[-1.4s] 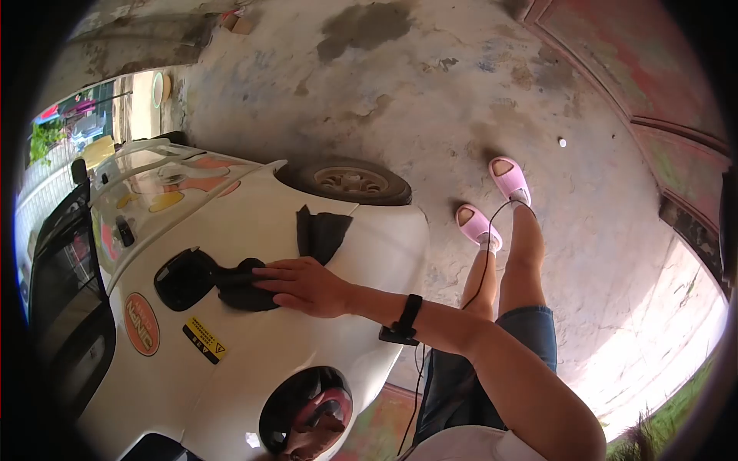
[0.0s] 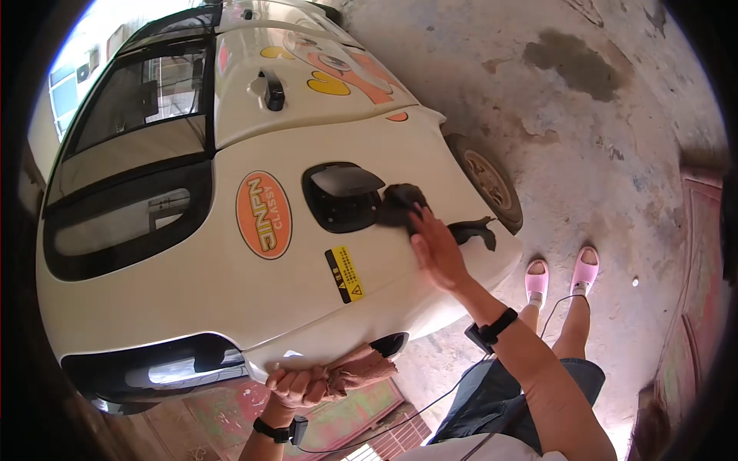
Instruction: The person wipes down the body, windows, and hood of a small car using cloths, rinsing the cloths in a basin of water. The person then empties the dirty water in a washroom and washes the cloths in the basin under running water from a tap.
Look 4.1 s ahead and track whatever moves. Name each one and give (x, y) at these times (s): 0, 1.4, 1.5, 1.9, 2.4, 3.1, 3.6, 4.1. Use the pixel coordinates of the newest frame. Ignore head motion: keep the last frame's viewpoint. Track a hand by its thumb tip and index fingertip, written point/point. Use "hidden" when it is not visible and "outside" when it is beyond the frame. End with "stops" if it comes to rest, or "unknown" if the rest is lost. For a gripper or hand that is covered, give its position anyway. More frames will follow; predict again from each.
dark gray cloth: (417, 216) (607, 366) (564, 375) (449, 363) (516, 323) (438, 293) (519, 276) (454, 302)
pinkish-brown cloth: (355, 372) (419, 436) (429, 430) (436, 377) (507, 344) (573, 309) (588, 336) (587, 356)
left hand: (319, 370)/(318, 384) (453, 386)/(456, 375) (460, 394)/(456, 384) (446, 369)/(447, 353) (502, 338)/(499, 322) (431, 302)/(444, 284) (519, 273)/(526, 268) (447, 316)/(456, 308)
right hand: (412, 244)/(410, 222) (616, 375)/(611, 361) (573, 385)/(566, 365) (486, 382)/(489, 361) (518, 346)/(519, 328) (580, 309)/(577, 305) (596, 339)/(593, 332) (597, 359)/(592, 345)

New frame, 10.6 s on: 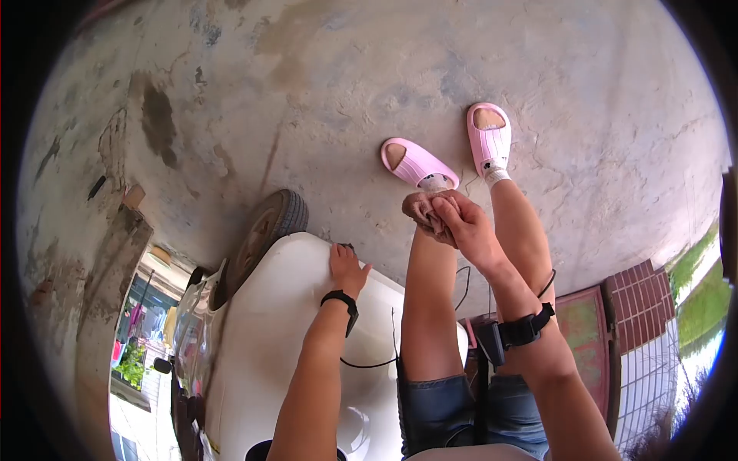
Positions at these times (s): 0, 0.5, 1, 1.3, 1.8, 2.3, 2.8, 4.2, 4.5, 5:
dark gray cloth: (347, 247) (307, 230) (342, 256) (363, 272) (328, 236) (388, 275) (429, 301) (443, 309) (448, 313) (456, 317)
pinkish-brown cloth: (430, 214) (409, 210) (401, 220) (401, 209) (413, 190) (451, 246) (510, 280) (530, 322) (526, 332) (532, 328)
left hand: (369, 263)/(350, 250) (337, 243)/(312, 234) (279, 262)/(255, 261) (372, 295)/(358, 271) (367, 254)/(338, 241) (386, 261)/(361, 251) (446, 311)/(429, 297) (461, 317)/(447, 309) (473, 339)/(469, 334) (464, 328)/(459, 323)
right hand: (442, 197)/(433, 205) (421, 195)/(412, 203) (408, 205)/(402, 215) (413, 190)/(401, 196) (426, 174)/(415, 184) (459, 231)/(451, 235) (519, 266)/(511, 268) (538, 317)/(531, 316) (533, 328)/(527, 326) (538, 324)/(532, 323)

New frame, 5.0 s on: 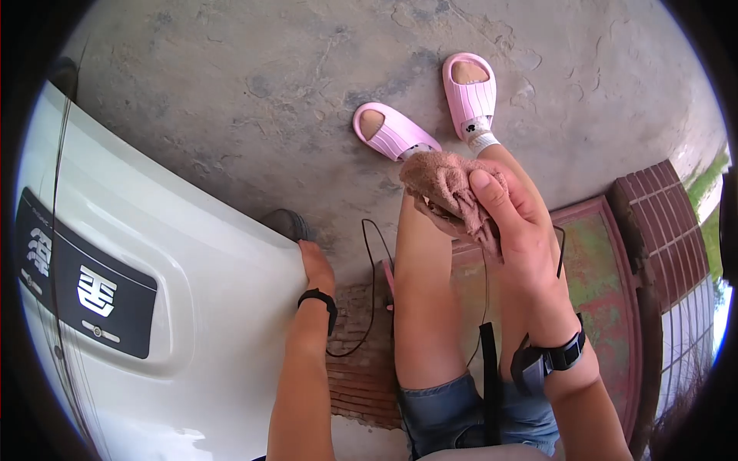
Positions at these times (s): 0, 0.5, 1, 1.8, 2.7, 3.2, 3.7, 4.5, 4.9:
dark gray cloth: (270, 218) (306, 235) (316, 260) (340, 308) (396, 394) (427, 405) (430, 408) (375, 422) (343, 407)
pinkish-brown cloth: (450, 196) (409, 233) (429, 231) (415, 287) outside hidden outside (329, 446) (319, 424)
left hand: (321, 257)/(312, 245) (320, 265)/(314, 247) (340, 331)/(340, 327) (333, 318)/(332, 297) (395, 395)/(388, 392) (428, 405)/(423, 401) (435, 407)/(431, 405) (382, 421)/(377, 420) (349, 408)/(346, 406)
right hand: (478, 168)/(450, 172) (432, 207)/(417, 221) (453, 209)/(431, 212) (426, 251)/(403, 252) outside unknown

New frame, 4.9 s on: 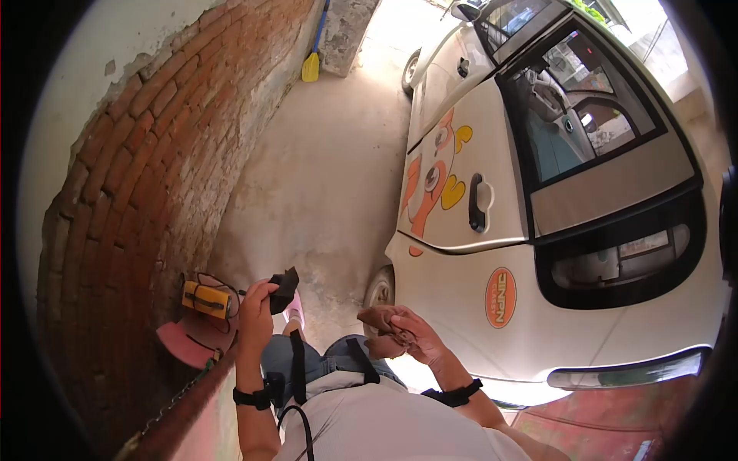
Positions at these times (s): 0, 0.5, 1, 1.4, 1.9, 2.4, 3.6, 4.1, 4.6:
dark gray cloth: (284, 289) (273, 177) (319, 73) (329, 36) (388, 10) outside outside outside (479, 9)
pinkish-brown cloth: (384, 331) (404, 225) (416, 103) (405, 48) (413, 18) outside outside (459, 11) (491, 23)
left hand: (267, 293)/(273, 288) (259, 175)/(267, 172) (308, 69)/(315, 68) (323, 32)/(329, 33) (382, 7)/(387, 9) outside outside outside (480, 7)/(479, 10)
right hand: (396, 314)/(386, 310) (417, 205)/(406, 207) (427, 93)/(418, 97) (413, 43)/(406, 47) (420, 15)/(415, 18) outside outside (464, 11)/(462, 14) (496, 24)/(494, 26)

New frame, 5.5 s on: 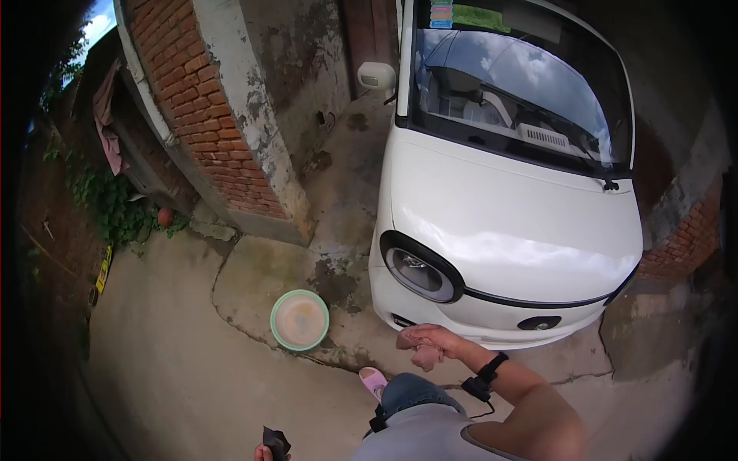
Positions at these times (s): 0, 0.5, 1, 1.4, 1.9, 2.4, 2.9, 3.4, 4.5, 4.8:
dark gray cloth: (276, 443) (267, 373) (266, 332) (266, 311) (294, 326) (295, 317) (287, 322) (277, 328) stops
pinkish-brown cloth: (420, 346) (359, 334) (327, 326) (310, 321) (309, 327) stops

